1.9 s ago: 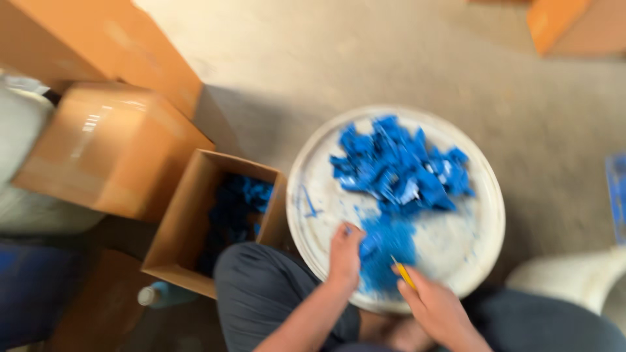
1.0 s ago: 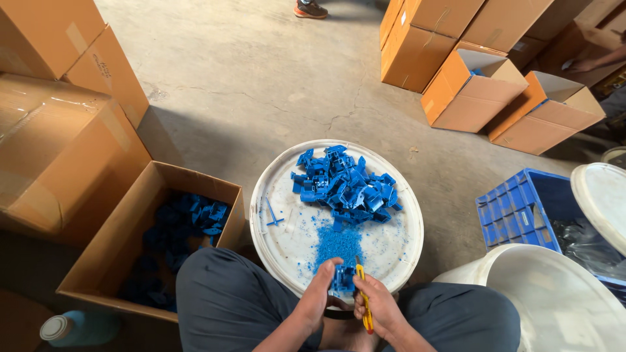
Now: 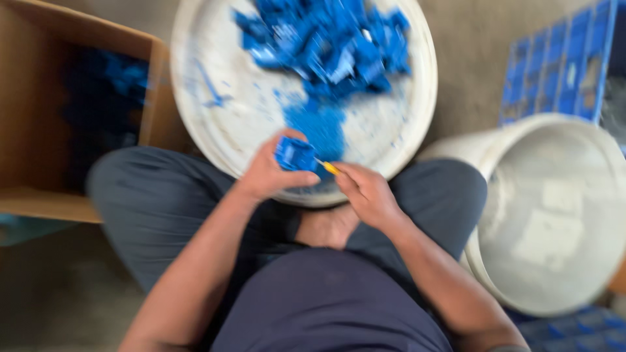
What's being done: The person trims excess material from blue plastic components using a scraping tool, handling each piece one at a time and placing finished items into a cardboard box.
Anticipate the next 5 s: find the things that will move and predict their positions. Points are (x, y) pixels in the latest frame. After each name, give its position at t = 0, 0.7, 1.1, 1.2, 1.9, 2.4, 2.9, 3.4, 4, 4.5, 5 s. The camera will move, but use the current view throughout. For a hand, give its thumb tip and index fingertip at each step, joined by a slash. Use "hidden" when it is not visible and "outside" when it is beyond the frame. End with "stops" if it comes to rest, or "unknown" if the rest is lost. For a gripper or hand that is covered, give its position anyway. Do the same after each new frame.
yellow utility knife: (331, 168) (328, 206) (327, 204) (327, 204) (327, 200) (328, 195) (326, 191) (338, 194) (335, 196) stops
blue plastic component: (295, 155) (311, 198) (313, 196) (313, 195) (313, 190) stops
left hand: (312, 184)/(303, 149) (320, 221)/(324, 194) (323, 219)/(325, 192) (326, 218)/(326, 192) (333, 209)/(324, 184) (337, 204)/(325, 179) (341, 200)/(319, 174) (334, 208)/(324, 175) (334, 211)/(325, 178) stops
right hand: (341, 180)/(336, 173) (330, 213)/(332, 203) (329, 212)/(332, 201) (329, 212)/(331, 200) (333, 206)/(334, 196) (335, 203)/(333, 192) (339, 201)/(332, 187) (337, 200)/(338, 192) stops

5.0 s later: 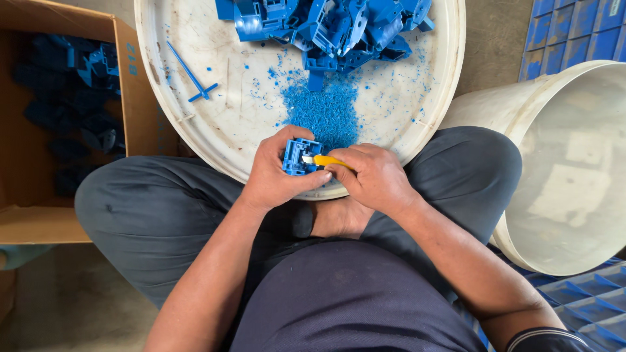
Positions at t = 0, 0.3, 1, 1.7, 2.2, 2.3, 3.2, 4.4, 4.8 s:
yellow utility knife: (327, 161) (326, 154) (327, 157) (327, 152) (328, 149) (326, 149) (321, 148) (328, 153) (326, 152)
left hand: (328, 177)/(315, 145) (326, 170)/(311, 139) (320, 167)/(313, 137) (333, 168)/(316, 141) (336, 167)/(310, 134) (336, 167)/(312, 134) (337, 160)/(315, 134) (333, 165)/(315, 135) (334, 166)/(315, 136)
right hand: (330, 167)/(329, 157) (333, 160)/(332, 152) (333, 158)/(336, 157) (337, 161)/(329, 139) (337, 151)/(335, 151) (335, 152)/(334, 154) (337, 160)/(329, 156) (334, 162)/(329, 146) (337, 162)/(328, 144)

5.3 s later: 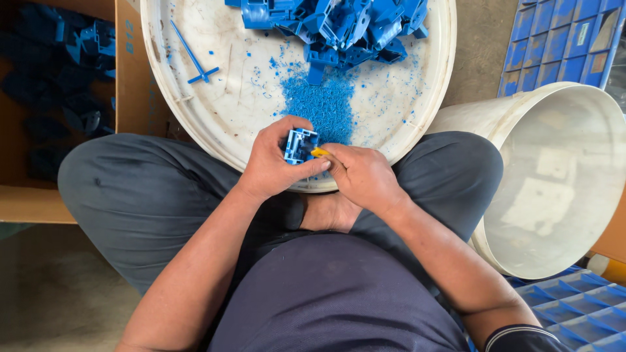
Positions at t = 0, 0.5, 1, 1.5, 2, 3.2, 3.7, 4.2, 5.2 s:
yellow utility knife: (319, 153) (315, 155) (322, 159) (317, 162) (317, 154) (349, 133) (355, 128) (377, 125) (371, 126)
blue plastic component: (300, 146) (298, 146) (301, 149) (298, 152) (298, 149) (302, 149) (291, 164) (342, 143) (342, 149)
left hand: (325, 165)/(311, 133) (316, 168)/(312, 134) (315, 175)/(316, 141) (318, 177)/(315, 143) (320, 172)/(312, 138) (320, 182)/(315, 130) (304, 180)/(289, 145) (346, 167)/(343, 131) (341, 148)/(339, 143)
right hand: (327, 160)/(323, 147) (322, 160)/(317, 151) (322, 167)/(323, 152) (322, 169)/(320, 156) (323, 161)/(323, 154) (358, 138)/(341, 148) (363, 133)/(343, 135) (355, 132)/(348, 128) (353, 129)/(348, 129)

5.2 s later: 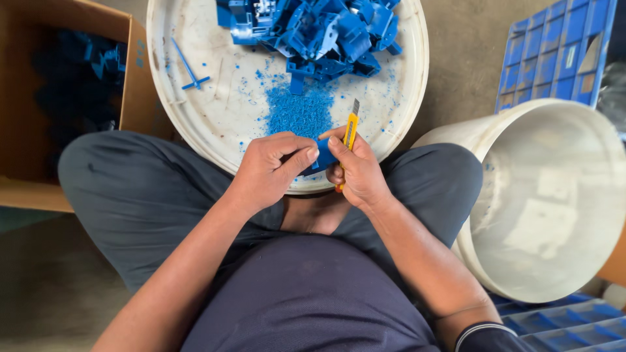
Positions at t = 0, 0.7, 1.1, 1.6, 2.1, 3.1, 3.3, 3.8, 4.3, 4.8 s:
yellow utility knife: (349, 137) (332, 129) (320, 128) (314, 147) (315, 139) (305, 150) (291, 149) (295, 157) (298, 160) (296, 166)
blue plastic component: hidden hidden hidden hidden (281, 6) (283, 159) (276, 163) (279, 166) stops
left hand: (315, 154)/(315, 150) (323, 178)/(320, 142) (306, 176)/(310, 144) (195, 99)/(162, 62) (299, 19)/(277, 2) (273, 150)/(283, 144) (273, 130)/(280, 140) (278, 137)/(280, 141) stops
right hand: (332, 140)/(328, 140) (322, 148)/(316, 146) (314, 156)/(308, 147) (302, 158)/(296, 154) (302, 151)/(297, 146) (307, 154)/(298, 142) (296, 152)/(292, 146) (269, 190)/(288, 152) (268, 190)/(300, 163) (267, 191)/(300, 174)

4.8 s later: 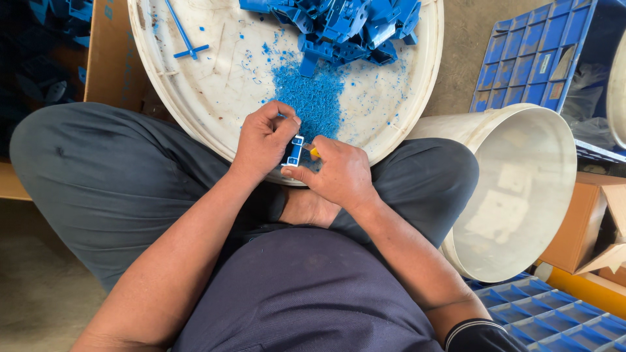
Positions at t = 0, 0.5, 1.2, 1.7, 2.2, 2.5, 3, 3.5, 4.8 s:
yellow utility knife: (314, 152) (311, 161) (324, 140) (323, 140) (322, 142) (320, 143) (317, 153) (320, 142) (317, 141)
left hand: (296, 122)/(295, 124) (296, 119)/(294, 123) (277, 101)/(289, 120) (290, 109)/(296, 127) (290, 110)/(293, 128) (292, 113)/(298, 130) (287, 107)/(289, 130) (284, 107)/(290, 127) (288, 112)/(284, 136)
right hand: (283, 176)/(316, 159) (284, 171)/(318, 168) (301, 147)/(314, 144) (292, 162)/(324, 149) (290, 164)/(324, 152) (290, 164)/(324, 152) (294, 157)/(315, 162) (292, 160)/(322, 148) (292, 156)/(324, 151)

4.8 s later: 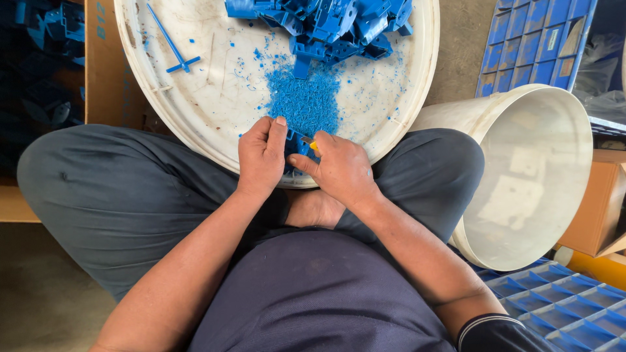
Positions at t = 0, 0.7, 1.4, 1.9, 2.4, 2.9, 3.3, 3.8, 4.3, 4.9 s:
left hand: (282, 119)/(280, 143) (278, 114)/(274, 140) (288, 134)/(288, 132) (292, 135)/(291, 132) (293, 129)/(292, 130) (291, 122)/(291, 129) (296, 128)/(294, 133) (288, 118)/(285, 132) stops
right hand: (289, 162)/(321, 154) (288, 157)/(317, 161) (292, 157)/(323, 156) (295, 154)/(323, 158) (298, 147)/(322, 158) (289, 168)/(320, 149) (288, 169)/(318, 157) (287, 170)/(314, 147) (285, 175)/(315, 145) (283, 178)/(315, 145)

